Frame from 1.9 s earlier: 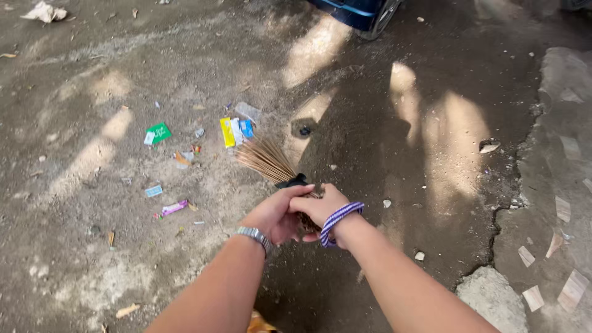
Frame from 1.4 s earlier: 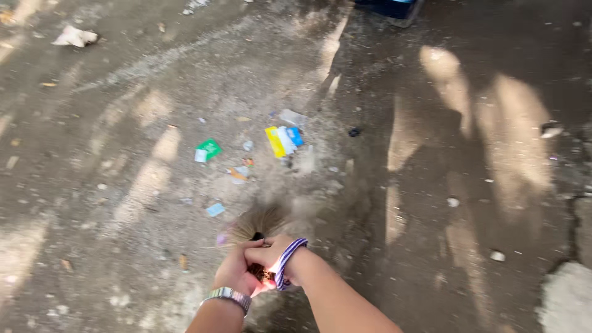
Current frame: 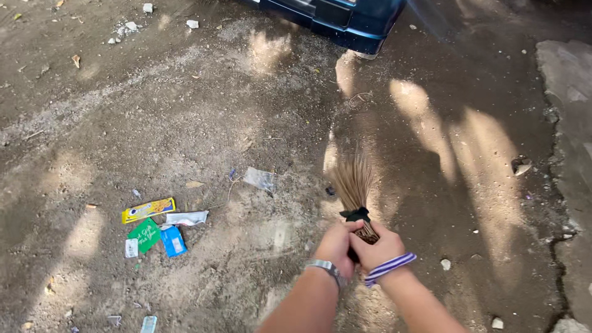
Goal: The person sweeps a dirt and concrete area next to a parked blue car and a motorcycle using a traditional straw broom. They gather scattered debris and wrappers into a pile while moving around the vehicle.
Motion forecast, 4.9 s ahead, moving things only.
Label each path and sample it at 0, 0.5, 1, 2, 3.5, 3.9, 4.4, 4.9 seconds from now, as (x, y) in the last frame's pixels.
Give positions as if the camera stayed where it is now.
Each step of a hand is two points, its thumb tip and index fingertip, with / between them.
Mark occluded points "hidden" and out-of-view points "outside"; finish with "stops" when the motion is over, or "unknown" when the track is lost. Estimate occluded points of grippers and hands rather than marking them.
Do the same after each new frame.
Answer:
straw broom: (354, 196) (252, 185) (124, 235) outside outside outside hidden hidden
long yellow wrapper: (148, 210) (61, 232) outside stops
blue snack wrapper: (173, 241) (173, 241) (84, 260) outside outside stops
white and red wrapper: (186, 218) (186, 218) (87, 240) outside outside stops
clear plastic packet: (260, 179) (21, 202) outside stops
left hand: (360, 221)/(361, 218) (303, 215)/(292, 211) (188, 240)/(179, 236) outside outside outside unknown
right hand: (350, 236)/(359, 229) (312, 237)/(314, 208) (192, 260)/(194, 240) outside outside unknown

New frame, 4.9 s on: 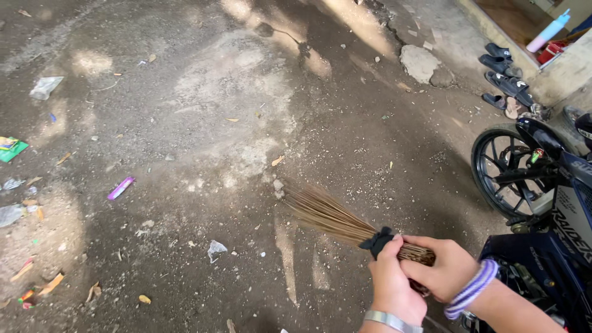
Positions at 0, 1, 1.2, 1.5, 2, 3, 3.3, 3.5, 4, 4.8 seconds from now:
straw broom: (350, 227) outside outside outside outside (259, 157) (245, 185) (203, 172) (247, 116) outside
purple candy wrapper: (120, 188) (120, 188) (120, 188) (120, 188) (120, 188) (120, 188) (120, 188) (120, 188) (120, 188) outside
pink and black printed bag: hidden outside outside outside (31, 237) (31, 237) (31, 237) (31, 237) (31, 237) outside
left hand: (393, 234)/(397, 238) outside outside outside outside (294, 151)/(299, 154) (280, 185)/(288, 185) (271, 161)/(272, 166) (248, 106)/(266, 114) outside
right hand: (398, 262)/(396, 245) outside outside outside outside (299, 177)/(303, 168) (278, 201)/(276, 196) (280, 170)/(275, 176) (250, 137)/(267, 147) outside/(7, 159)

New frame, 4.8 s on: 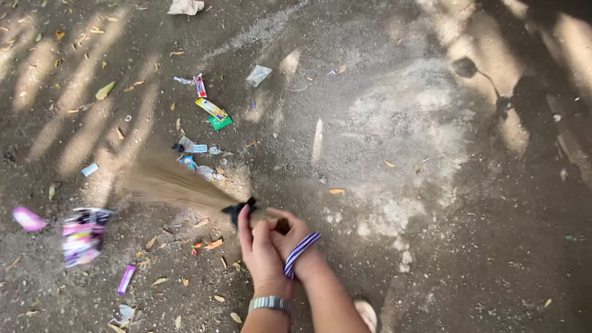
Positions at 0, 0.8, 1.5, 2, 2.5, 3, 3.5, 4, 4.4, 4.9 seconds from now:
straw broom: (204, 195) (368, 165) (441, 142) (438, 122) (300, 207) (240, 211) (166, 217) (136, 210) (201, 114) (152, 131)
purple candy wrapper: (126, 279) (126, 279) (126, 279) (126, 279) (126, 279) (126, 279) (48, 302) (52, 262) (52, 262) hidden
pink and black printed bag: (84, 236) hidden hidden hidden (27, 245) stops
left hand: (268, 220)/(250, 203) (462, 180)/(439, 169) (467, 140)/(461, 143) (462, 140)/(453, 130) (355, 217)/(348, 206) (207, 280)/(223, 276) (184, 241)/(197, 238) (151, 215)/(161, 214) (207, 126)/(216, 125) (149, 129)/(159, 132)
right hand: (264, 228)/(265, 209) (426, 195)/(421, 192) (449, 167)/(450, 163) (446, 151)/(454, 142) (346, 220)/(345, 214) (218, 275)/(229, 268) (204, 239)/(215, 231) (195, 212)/(203, 210) (225, 145)/(237, 145) (174, 147)/(183, 152)

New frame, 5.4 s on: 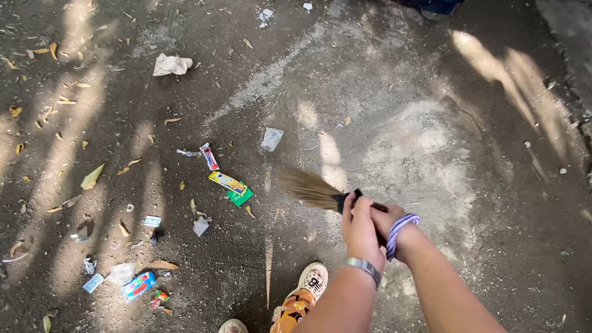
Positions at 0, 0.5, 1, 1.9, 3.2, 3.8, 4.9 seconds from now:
straw broom: (324, 194) (269, 179) (309, 101) (327, 82) (298, 20) (225, 35) outside
left hand: (364, 201)/(358, 193) (302, 177)/(296, 177) (334, 110)/(333, 108) (342, 84)/(342, 82) (343, 23)/(332, 23) (247, 29)/(244, 31) outside
right hand: (362, 210)/(359, 216) (298, 191)/(295, 194) (336, 126)/(336, 133) (345, 107)/(348, 108) (338, 43)/(334, 43) (252, 52)/(250, 53) outside

